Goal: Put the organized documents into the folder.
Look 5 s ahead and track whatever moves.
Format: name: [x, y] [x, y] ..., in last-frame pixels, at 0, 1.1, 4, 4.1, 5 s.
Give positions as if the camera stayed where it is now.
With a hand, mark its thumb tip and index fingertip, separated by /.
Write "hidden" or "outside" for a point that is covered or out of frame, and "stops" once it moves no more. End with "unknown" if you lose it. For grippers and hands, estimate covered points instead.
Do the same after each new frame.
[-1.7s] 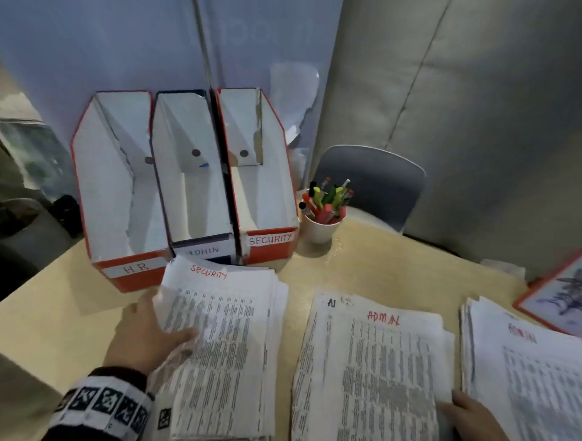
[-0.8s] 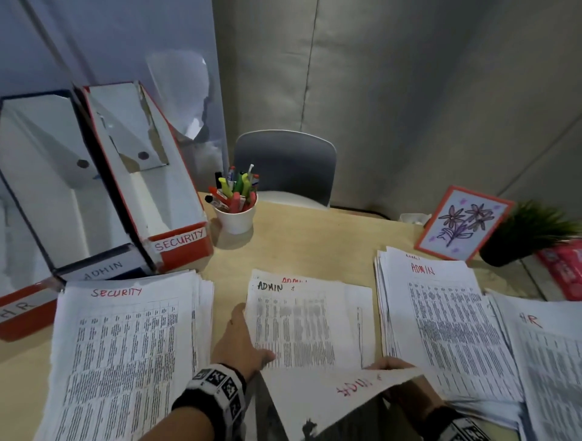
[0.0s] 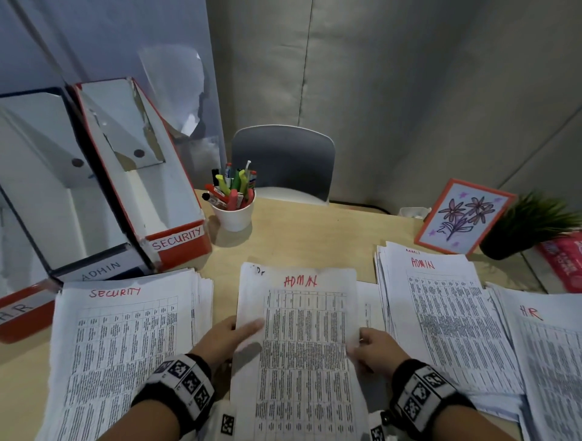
few HR sheets: hidden hidden [316, 349] [316, 349] [305, 355]
left hand: [265, 314]/[262, 326] [249, 364]/[257, 354] unknown
right hand: [349, 352]/[346, 348] [355, 372]/[350, 360] unknown

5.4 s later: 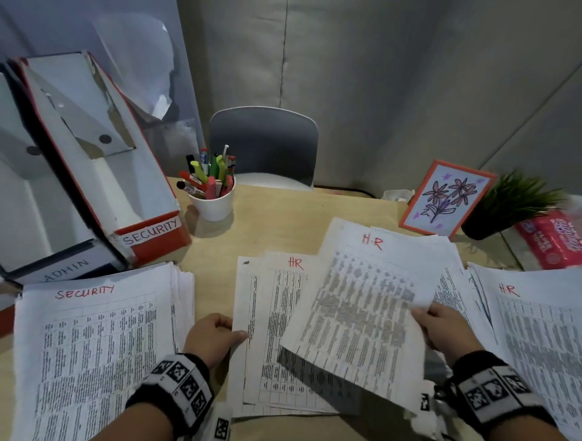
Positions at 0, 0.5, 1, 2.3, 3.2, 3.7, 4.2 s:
few HR sheets: [355, 318] [338, 339] [286, 344] [292, 345] [301, 254] [298, 275] hidden
left hand: [246, 333]/[234, 328] [262, 348]/[239, 319] [244, 336]/[246, 330] [253, 328]/[249, 330] [245, 277]/[251, 259] [253, 302]/[253, 289] unknown
right hand: [414, 312]/[412, 318] [390, 326]/[387, 332] [337, 338]/[340, 341] [343, 323]/[343, 307] [356, 276]/[349, 266] [353, 298]/[343, 295] unknown

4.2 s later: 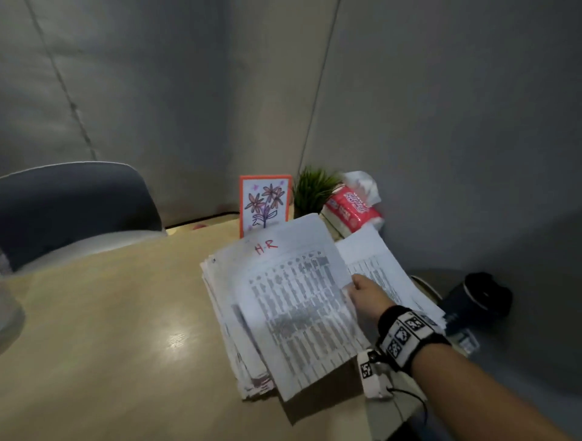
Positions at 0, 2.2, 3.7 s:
thick ADMIN paper stack: [235, 336] [235, 336] [217, 276]

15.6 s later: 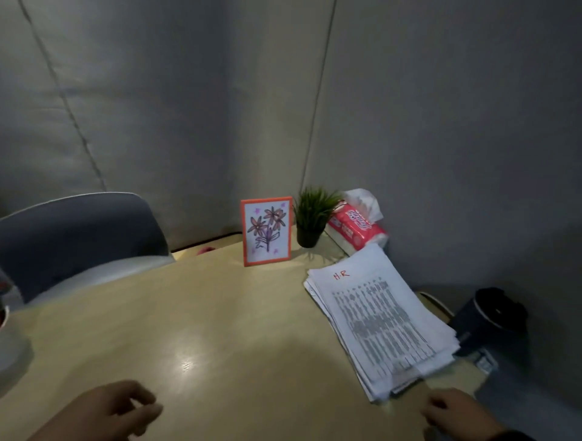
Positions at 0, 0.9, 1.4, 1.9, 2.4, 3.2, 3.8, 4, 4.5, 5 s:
thick HR paper stack: [380, 320] [369, 317] [344, 320] [203, 318] [141, 351] [148, 357] [125, 363] [139, 387] [145, 384] [69, 321]

